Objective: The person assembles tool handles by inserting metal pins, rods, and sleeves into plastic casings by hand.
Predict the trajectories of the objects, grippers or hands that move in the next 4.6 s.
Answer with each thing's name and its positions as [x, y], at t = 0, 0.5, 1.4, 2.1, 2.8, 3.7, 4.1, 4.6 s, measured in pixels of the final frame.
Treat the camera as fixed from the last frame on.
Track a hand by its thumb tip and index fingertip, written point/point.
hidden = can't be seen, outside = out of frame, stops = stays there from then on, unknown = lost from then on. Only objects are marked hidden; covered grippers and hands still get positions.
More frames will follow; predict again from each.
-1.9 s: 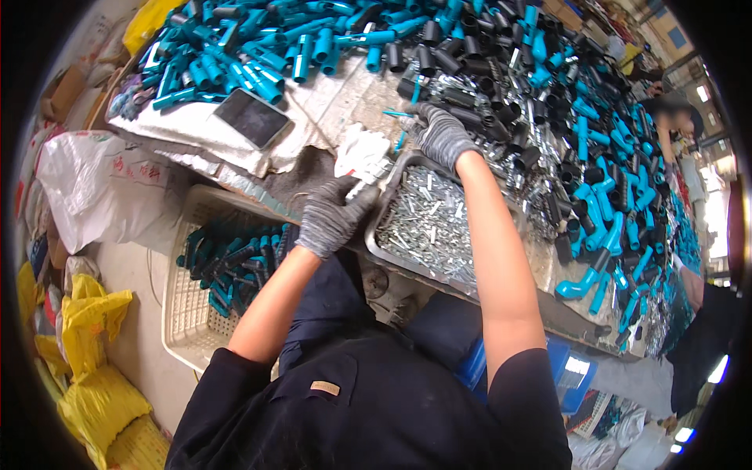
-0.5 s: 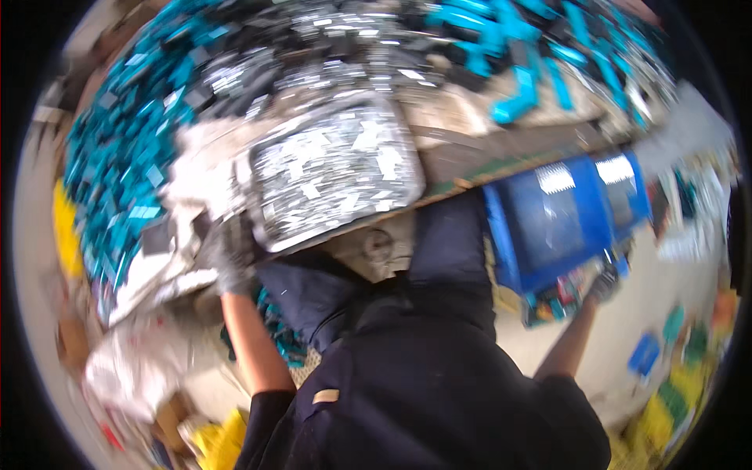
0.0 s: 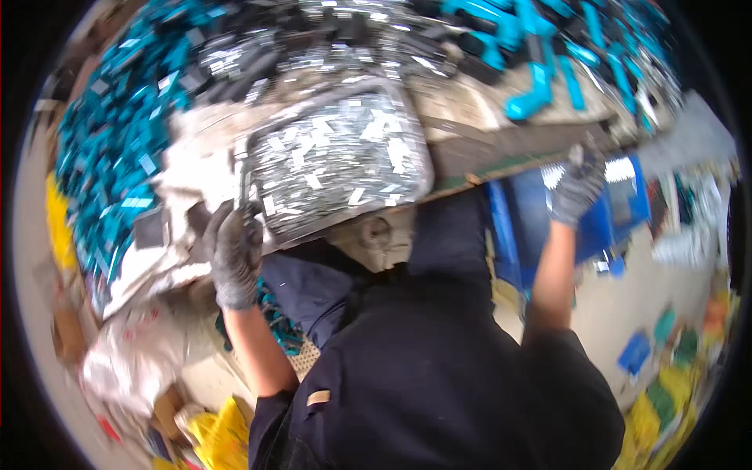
silver metal tube: [243, 194] [290, 187] [303, 183] [359, 182] [335, 172] [345, 184] [339, 168] [338, 163]
thin metal rod: hidden hidden hidden hidden [408, 119] [372, 148] hidden hidden
left hand: [229, 209]/[248, 199] [286, 210]/[278, 191] [293, 197]/[297, 194] [376, 203]/[368, 196] [316, 190]/[324, 194] [354, 191]/[341, 180] [331, 182]/[333, 184] [324, 187]/[335, 184]
right hand: [577, 150]/[588, 147] [546, 201]/[545, 201] [535, 196]/[535, 197] [392, 181]/[390, 163] [477, 76]/[459, 82] [389, 120]/[384, 122] [365, 123]/[350, 132] [365, 120]/[341, 129]

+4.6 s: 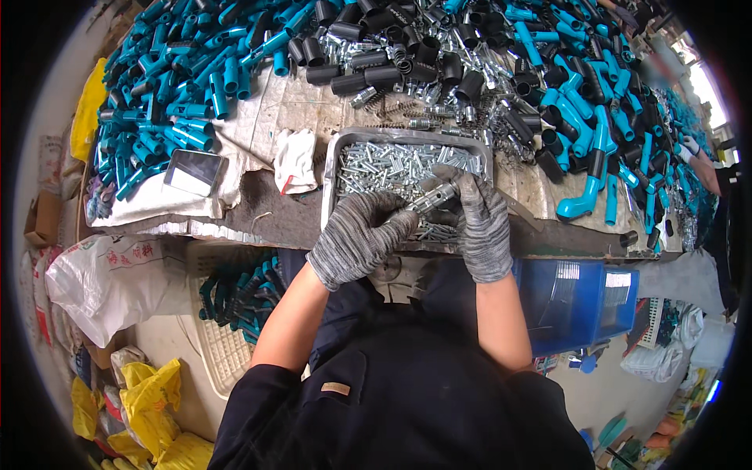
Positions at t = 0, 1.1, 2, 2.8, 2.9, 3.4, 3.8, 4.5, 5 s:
silver metal tube: [428, 200] hidden [410, 222] hidden hidden hidden hidden [433, 207] [464, 264]
teal slotted plastic casing: hidden [287, 36] [518, 216] [442, 239] [423, 219] [400, 187] [410, 188] [489, 179] [463, 194]
left hand: [410, 215]/[414, 215] [415, 216]/[413, 204] [413, 225]/[407, 227] [424, 243]/[421, 245] [413, 239]/[411, 224] [394, 212]/[386, 192] [408, 214]/[395, 185] [430, 186]/[421, 179] [416, 195]/[413, 185]
right hand: [469, 175]/[437, 171] [269, 60]/[263, 50] [542, 205]/[533, 205] [462, 224]/[446, 221] [460, 201]/[455, 191] [451, 193]/[454, 185] [424, 201]/[424, 194] [510, 180]/[481, 168] [479, 197]/[453, 190]

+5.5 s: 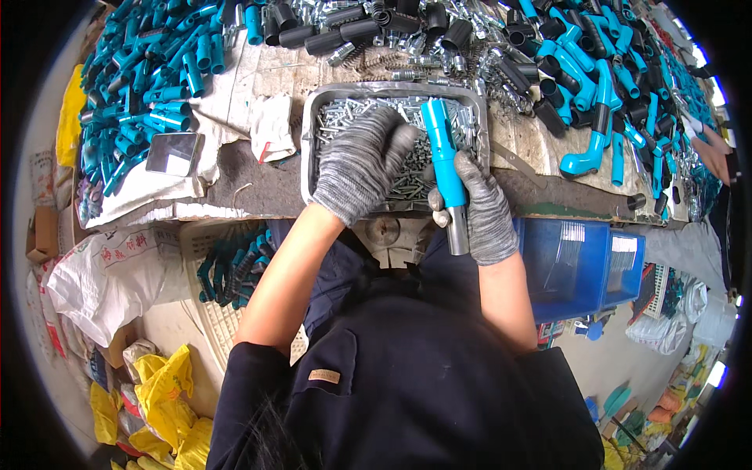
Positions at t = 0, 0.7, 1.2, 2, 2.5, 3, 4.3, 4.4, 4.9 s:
silver metal tube: [457, 229] [474, 226] [472, 235] [484, 229] [518, 197] [511, 214] hidden hidden hidden
teal slotted plastic casing: [443, 153] [477, 154] [466, 155] [507, 149] [552, 141] [524, 151] [518, 184] stops
black plastic sleeve: hidden [439, 17] [439, 17] [439, 17] [449, 13] [449, 10] [524, 164] [532, 162] [528, 167]
left hand: [416, 138]/[402, 133] [418, 148]/[410, 140] [412, 149]/[399, 140] [483, 163]/[460, 158] [456, 66]/[442, 39] [463, 23]/[460, 15] [531, 136]/[522, 126] [549, 140]/[527, 125] [547, 79]/[555, 64]
right hand: [464, 154]/[440, 159] [488, 153]/[460, 148] [489, 145]/[445, 140] [536, 154]/[479, 144] [567, 145]/[535, 133] [543, 153]/[507, 147] [519, 174]/[504, 162] [522, 174]/[510, 162] [518, 174]/[517, 163]

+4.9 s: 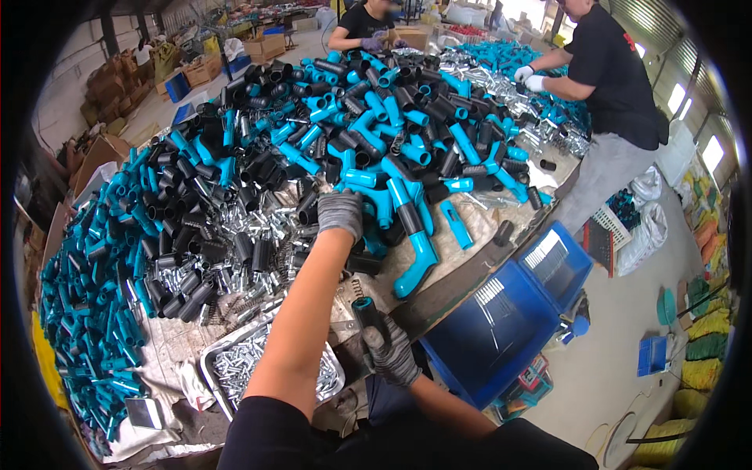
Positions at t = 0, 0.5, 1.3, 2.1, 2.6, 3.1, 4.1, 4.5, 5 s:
silver metal tube: hidden hidden hidden hidden hidden hidden hidden [358, 384] [347, 413]
teal slotted plastic casing: [374, 329] [364, 333] [339, 408] [348, 463] [364, 423] [366, 424] [365, 371] [401, 385] [388, 401]
black plastic sleeve: [369, 318] [354, 323] [315, 410] [319, 465] [327, 418] [331, 420] [333, 356] [421, 405] [408, 406]
teal pistol-grip handle: [350, 214] [259, 240] [245, 343] [251, 424] [274, 375] [282, 376] [314, 288] [476, 391] [455, 378]
metal nozzle tip: hidden hidden hidden hidden hidden [181, 364] [202, 317] [209, 303] [317, 426]
left hand: [357, 217]/[356, 198] [243, 227]/[228, 198] [226, 321]/[204, 288] [186, 423]/[235, 389] [246, 362]/[259, 342] [266, 361]/[283, 340] [218, 296]/[212, 291] [214, 314]/[201, 301] [309, 431]/[314, 423]
right hand: [363, 331]/[368, 314] [355, 335]/[355, 334] [320, 420]/[323, 379] [342, 448]/[311, 458] [348, 411]/[342, 419] [355, 395]/[351, 407] [370, 392]/[361, 381] [361, 398]/[353, 371] [343, 425]/[341, 398]

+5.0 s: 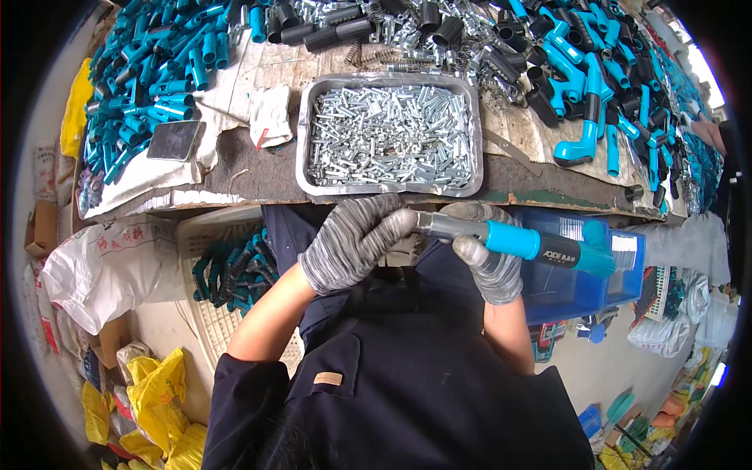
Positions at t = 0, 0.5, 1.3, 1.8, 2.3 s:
silver metal tube: [456, 228] [463, 234] [469, 237] [450, 270] [468, 240]
teal slotted plastic casing: [512, 240] [516, 243] [522, 239] [518, 249] [522, 223]
black plastic sleeve: [558, 251] [560, 250] [563, 242] [572, 231] [568, 207]
teal pistol-grip handle: [597, 257] [592, 254] [595, 244] [620, 212] [611, 194]
metal nozzle tip: [419, 221] [411, 227] [429, 238] [415, 277] hidden
left hand: [414, 219]/[415, 216] [424, 237]/[421, 224] [436, 240]/[434, 219] [447, 314]/[440, 282] [452, 268]/[417, 260]
right hand: [450, 237]/[452, 209] [470, 241]/[457, 212] [482, 232]/[465, 213] [460, 254]/[459, 245] [474, 224]/[472, 225]

